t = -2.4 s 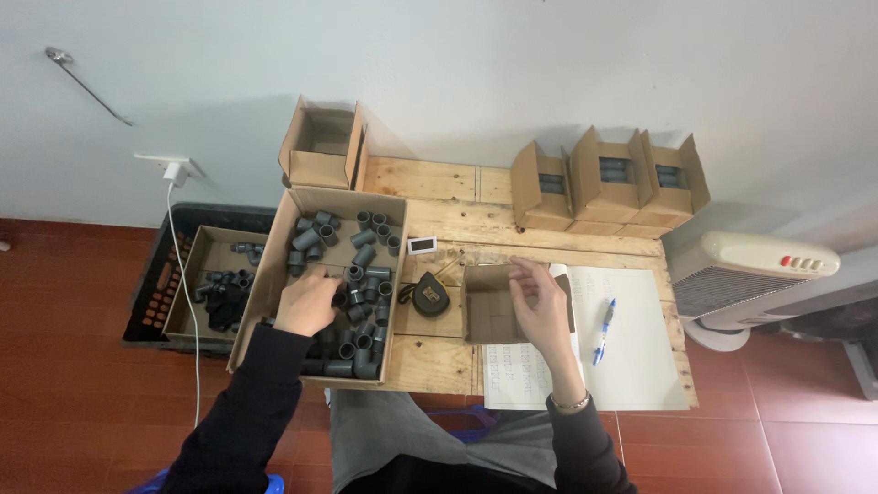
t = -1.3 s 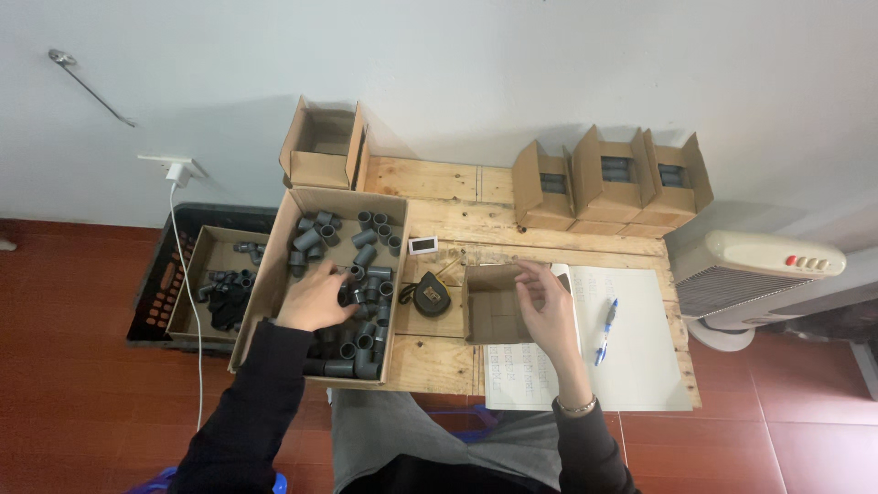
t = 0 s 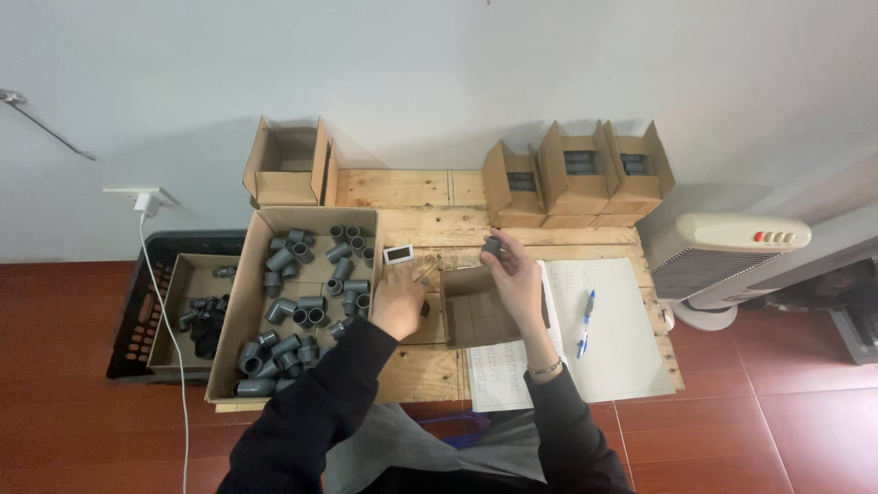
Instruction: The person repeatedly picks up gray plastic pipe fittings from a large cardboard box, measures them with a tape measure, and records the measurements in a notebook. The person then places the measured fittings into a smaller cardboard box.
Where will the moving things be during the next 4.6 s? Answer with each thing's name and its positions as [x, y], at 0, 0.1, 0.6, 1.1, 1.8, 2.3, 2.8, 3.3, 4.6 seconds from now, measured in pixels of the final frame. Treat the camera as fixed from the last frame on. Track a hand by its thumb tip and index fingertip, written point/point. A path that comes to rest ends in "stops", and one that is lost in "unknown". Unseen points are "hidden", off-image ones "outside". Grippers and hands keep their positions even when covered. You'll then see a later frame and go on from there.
black and yellow tape measure: [421, 307] [419, 307] [429, 273] [440, 295] [444, 299] stops
left hand: [414, 308]/[410, 286] [413, 319]/[414, 293] [440, 292]/[435, 254] [444, 320]/[462, 270] [445, 330]/[463, 277] stops
right hand: [482, 255]/[492, 231] [482, 256]/[492, 232] [480, 260]/[494, 239] [488, 265]/[499, 244] [489, 266]/[502, 249] [490, 267]/[502, 251] [489, 267]/[501, 251] [499, 262]/[503, 247] [497, 265]/[502, 249]

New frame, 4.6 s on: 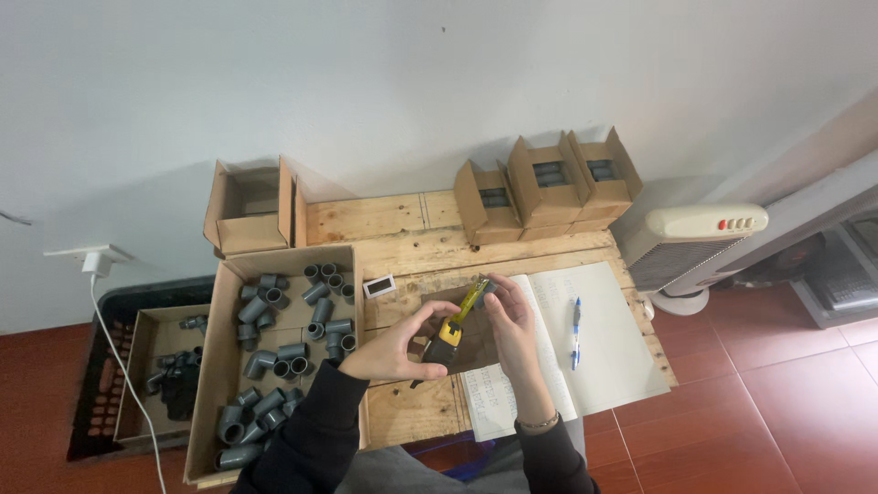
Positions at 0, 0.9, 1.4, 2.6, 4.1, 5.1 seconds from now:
gray plastic pipe fitting: [488, 284] [489, 288] [489, 290] [494, 290] [492, 292] [499, 298]

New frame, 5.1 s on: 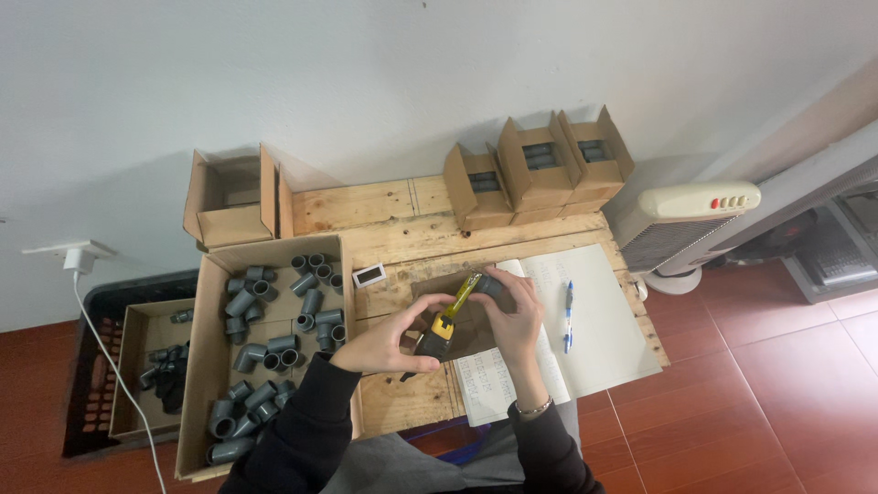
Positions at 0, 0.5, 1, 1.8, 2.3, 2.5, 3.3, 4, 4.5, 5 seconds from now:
black and yellow tape measure: [435, 339] [435, 340] [435, 338] [404, 329] [400, 340] stops
gray plastic pipe fitting: [488, 285] [488, 286] [487, 285] [485, 279] [450, 294] [450, 313] [436, 344] stops
blue and white pen: [568, 317] [568, 317] [568, 317] [568, 317] [568, 317] [568, 317] [568, 317] [575, 318] [604, 288] [587, 286]
left hand: [440, 371]/[453, 303] [440, 370]/[453, 303] [440, 371]/[453, 303] [392, 338]/[388, 324] [419, 376]/[405, 267] [430, 384]/[432, 278] [424, 366]/[434, 297] [429, 360]/[437, 293] stops
right hand: [466, 295]/[488, 269] [467, 295]/[488, 272] [465, 293]/[487, 271] [479, 283]/[483, 269] [458, 301]/[456, 285] [446, 325]/[442, 310] [446, 333]/[433, 320] [570, 313]/[564, 295] [577, 284]/[570, 280] [561, 279]/[559, 282]

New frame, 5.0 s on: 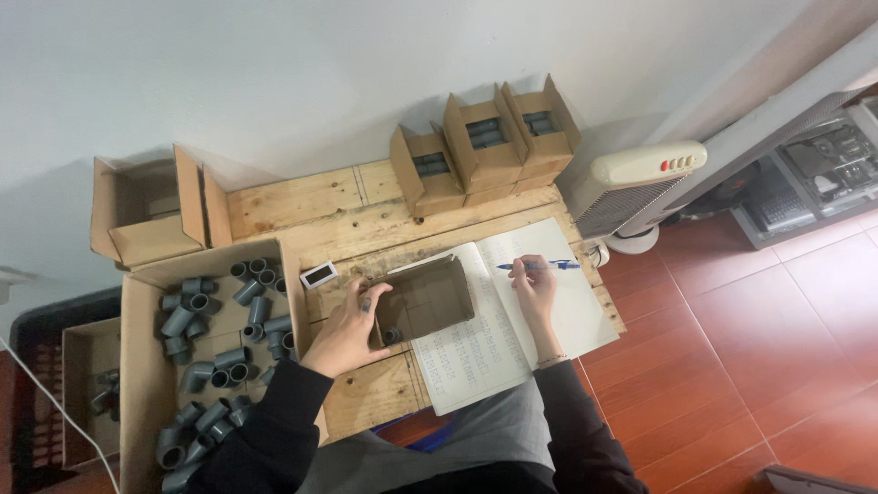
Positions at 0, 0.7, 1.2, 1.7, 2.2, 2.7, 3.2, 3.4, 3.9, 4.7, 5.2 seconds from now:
gray plastic pipe fitting: hidden hidden hidden hidden hidden hidden hidden hidden [190, 340] [351, 339] [418, 259]
blue and white pen: [539, 266] [550, 264] [538, 266] [554, 263] [547, 266] [555, 279] [538, 289] [527, 294] stops
left hand: [385, 354]/[389, 289] [385, 359]/[388, 291] [384, 356]/[388, 290] [386, 354]/[388, 287] [386, 354]/[388, 289] [386, 356]/[388, 290] [383, 366]/[387, 287] [371, 365]/[367, 296] [197, 356]/[196, 340] [357, 348]/[340, 338] [378, 357]/[358, 321]
right hand: [517, 259]/[516, 262] [526, 251]/[522, 261] [516, 255]/[514, 261] [532, 250]/[531, 261] [524, 256]/[528, 266] [537, 264]/[538, 259] [550, 278]/[531, 268] [555, 282]/[534, 270] [489, 278]/[465, 275] [359, 355]/[347, 328] [413, 272]/[414, 248]

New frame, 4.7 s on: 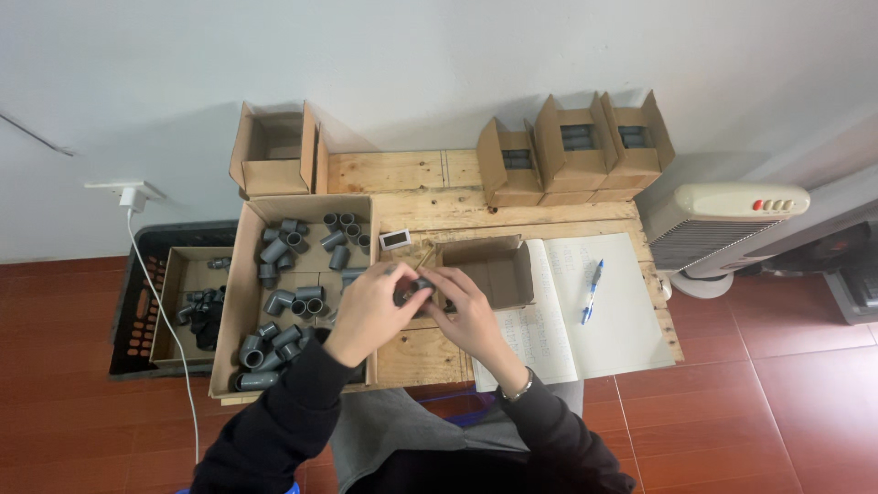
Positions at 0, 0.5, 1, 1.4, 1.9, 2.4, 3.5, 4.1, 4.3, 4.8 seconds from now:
black and yellow tape measure: [405, 291] [416, 291] [433, 261] [456, 283] stops
gray plastic pipe fitting: [423, 285] [493, 232] [494, 235] [493, 232] [492, 230] [494, 231] [493, 230] [490, 222] stops
left hand: [428, 293]/[414, 281] [429, 323]/[418, 286] [447, 282]/[446, 241] [463, 304]/[469, 249] [465, 306]/[468, 251] [468, 307]/[468, 250] [466, 307]/[468, 250] [466, 307]/[466, 243] stops
right hand: [425, 304]/[421, 275] [486, 243]/[492, 221] [487, 246]/[491, 224] [486, 244]/[488, 221] [484, 244]/[488, 220] [484, 246]/[490, 218] [485, 245]/[489, 219] [487, 226]/[490, 204] stops

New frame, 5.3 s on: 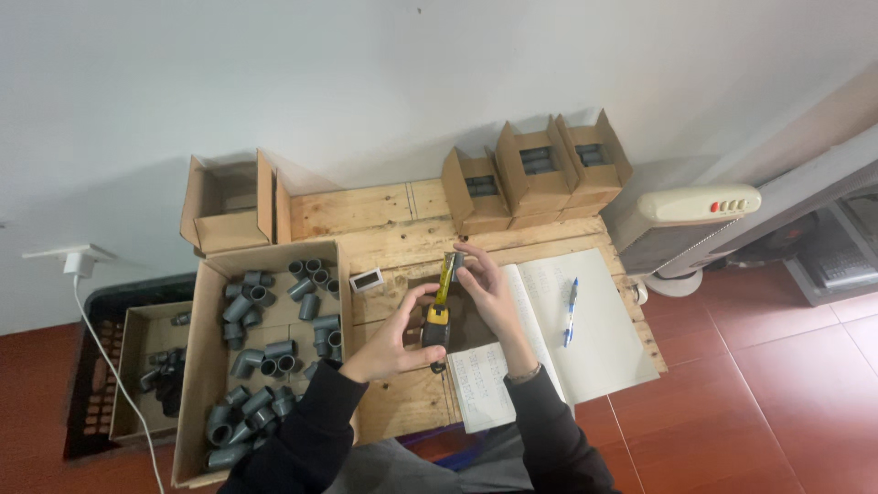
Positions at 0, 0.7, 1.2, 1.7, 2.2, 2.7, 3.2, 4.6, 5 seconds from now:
right hand: [457, 269]/[454, 244] [455, 269]/[451, 247] [458, 269]/[453, 247] [474, 253]/[466, 254] [469, 255]/[458, 255] [469, 254]/[457, 255] [470, 256]/[457, 255] [454, 273]/[460, 246] [454, 273]/[460, 246]

